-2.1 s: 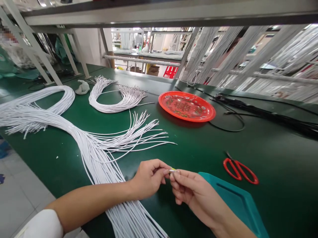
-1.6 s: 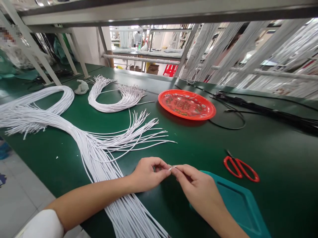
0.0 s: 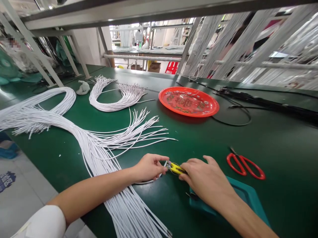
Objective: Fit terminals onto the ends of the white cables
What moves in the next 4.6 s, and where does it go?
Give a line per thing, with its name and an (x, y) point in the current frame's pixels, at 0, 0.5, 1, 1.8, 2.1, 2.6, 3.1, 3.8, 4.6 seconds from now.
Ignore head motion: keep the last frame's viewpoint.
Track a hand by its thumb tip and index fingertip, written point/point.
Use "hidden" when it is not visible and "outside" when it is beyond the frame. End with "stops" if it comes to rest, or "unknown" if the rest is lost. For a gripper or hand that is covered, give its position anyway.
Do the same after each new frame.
white cable: (159, 177) (157, 177) (156, 172) (157, 174) (158, 175) (159, 175) (159, 177) (152, 170) (136, 147)
left hand: (168, 170)/(169, 159) (167, 170)/(169, 160) (165, 164)/(166, 153) (166, 166)/(169, 156) (166, 167)/(168, 157) (167, 167)/(169, 157) (166, 171)/(168, 160) (161, 157)/(162, 146) (155, 205)/(154, 199)
right hand: (183, 173)/(184, 176) (180, 177)/(178, 165) (176, 169)/(178, 158) (179, 166)/(178, 167) (180, 172)/(178, 175) (181, 170)/(177, 174) (183, 174)/(182, 173) (181, 163)/(181, 160) (184, 161)/(182, 160)

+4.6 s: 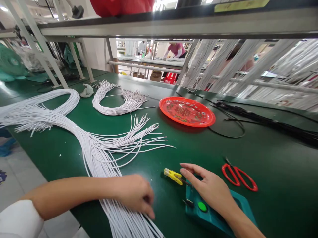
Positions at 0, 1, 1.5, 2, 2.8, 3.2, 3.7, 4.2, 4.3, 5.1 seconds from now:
white cable: hidden (154, 221) (174, 178) (169, 171) (169, 171) (169, 168) (169, 175) (165, 170) (165, 171) (158, 179)
left hand: (153, 209)/(152, 204) (148, 215)/(152, 221) (174, 179)/(177, 181) (169, 170)/(170, 174) (165, 171)/(166, 175) (167, 168)/(167, 171) (166, 176)/(167, 176) (168, 173)/(168, 168) (167, 174)/(170, 167) (165, 174)/(168, 164)
right hand: (182, 167)/(180, 167) (181, 168)/(180, 169) (186, 171)/(182, 170) (171, 171)/(170, 172) (171, 175)/(168, 174) (171, 173)/(170, 169) (169, 172)/(172, 184) (173, 174)/(168, 174) (173, 174)/(168, 176) (181, 179)/(176, 178)

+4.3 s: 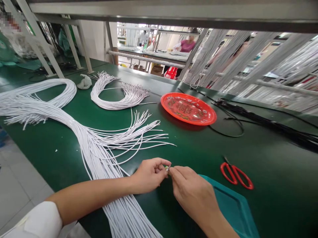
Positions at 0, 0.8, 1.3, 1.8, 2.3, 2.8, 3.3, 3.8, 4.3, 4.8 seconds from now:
white cable: (167, 169) (159, 177) (159, 176) (157, 179) (153, 179) (150, 160) hidden hidden hidden hidden
white cable: hidden hidden hidden hidden hidden hidden hidden (169, 201) (175, 177) (175, 173)
left hand: (169, 173)/(171, 166) (166, 172)/(169, 162) (170, 171)/(169, 161) (168, 174)/(168, 165) (164, 172)/(166, 162) (161, 146)/(160, 141) (156, 180)/(158, 176) (159, 197)/(161, 199) (177, 179)/(179, 181) (172, 174)/(173, 175)
right hand: (176, 173)/(170, 175) (181, 178)/(176, 176) (180, 179)/(177, 175) (180, 179)/(178, 176) (174, 179)/(175, 165) (184, 167)/(181, 163) (184, 168)/(180, 164) (183, 169)/(180, 165) (189, 168)/(182, 165) (185, 174)/(181, 171)

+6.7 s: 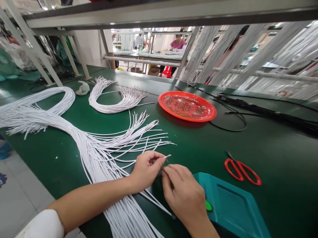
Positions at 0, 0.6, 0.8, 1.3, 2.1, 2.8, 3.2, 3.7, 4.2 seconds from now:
white cable: (166, 157) (176, 179) (178, 178) (176, 171) (172, 165) (166, 158) (168, 166) (174, 170) (169, 167)
left hand: (165, 158)/(166, 161) (172, 177)/(179, 179) (174, 175)/(178, 177) (173, 169)/(174, 172) (172, 165)/(172, 168) (164, 161)/(167, 161) (169, 167)/(168, 163) (174, 174)/(177, 166) (171, 172)/(173, 161)
right hand: (169, 171)/(165, 168) (180, 174)/(181, 185) (180, 171)/(181, 184) (178, 164)/(177, 174) (172, 165)/(169, 165) (177, 166)/(176, 163) (174, 167)/(169, 174) (175, 170)/(176, 181) (172, 165)/(171, 172)

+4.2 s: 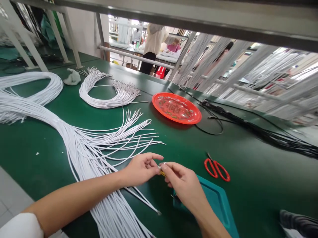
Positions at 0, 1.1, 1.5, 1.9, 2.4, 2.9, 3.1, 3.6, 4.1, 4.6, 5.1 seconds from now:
white cable: (160, 166) (155, 167) (155, 169) (154, 169) (154, 167) (143, 146) hidden hidden hidden hidden hidden
white cable: hidden hidden hidden hidden hidden hidden hidden (160, 206) (161, 167) (158, 164) (156, 162)
left hand: (162, 172)/(163, 160) (154, 174)/(160, 162) (153, 173)/(159, 164) (155, 174)/(160, 165) (153, 171)/(157, 162) (148, 151)/(147, 135) (150, 163)/(152, 152) (156, 204)/(154, 203) (157, 168)/(159, 170) (159, 162)/(159, 167) (158, 163)/(157, 168)
right hand: (163, 165)/(161, 171) (170, 176)/(170, 178) (171, 176)/(170, 180) (167, 182)/(167, 169) (163, 178)/(166, 164) (174, 165)/(171, 161) (174, 165)/(171, 162) (174, 165)/(171, 162) (170, 168)/(167, 167) (162, 163)/(160, 163) (159, 162)/(156, 161)

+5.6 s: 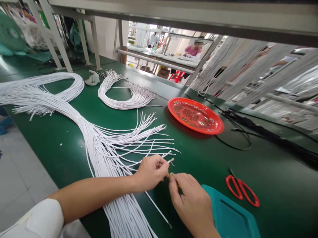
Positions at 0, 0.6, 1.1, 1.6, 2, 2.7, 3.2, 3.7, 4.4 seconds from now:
white cable: (169, 162) (174, 171) (181, 191) (179, 175) (175, 171) (175, 172) (174, 180) (170, 172) (176, 175)
left hand: (169, 167)/(168, 172) (172, 171)/(172, 175) (174, 184)/(178, 189) (174, 174)/(177, 178) (178, 170)/(175, 174) (174, 172)/(173, 170) (169, 184)/(181, 172) (167, 179)/(176, 168) (171, 179)/(184, 172)
right hand: (174, 178)/(171, 181) (177, 170)/(176, 168) (181, 183)/(189, 198) (191, 172)/(187, 168) (179, 171)/(174, 172) (180, 176)/(176, 176) (181, 184)/(183, 195) (184, 186)/(182, 182) (180, 175)/(180, 187)

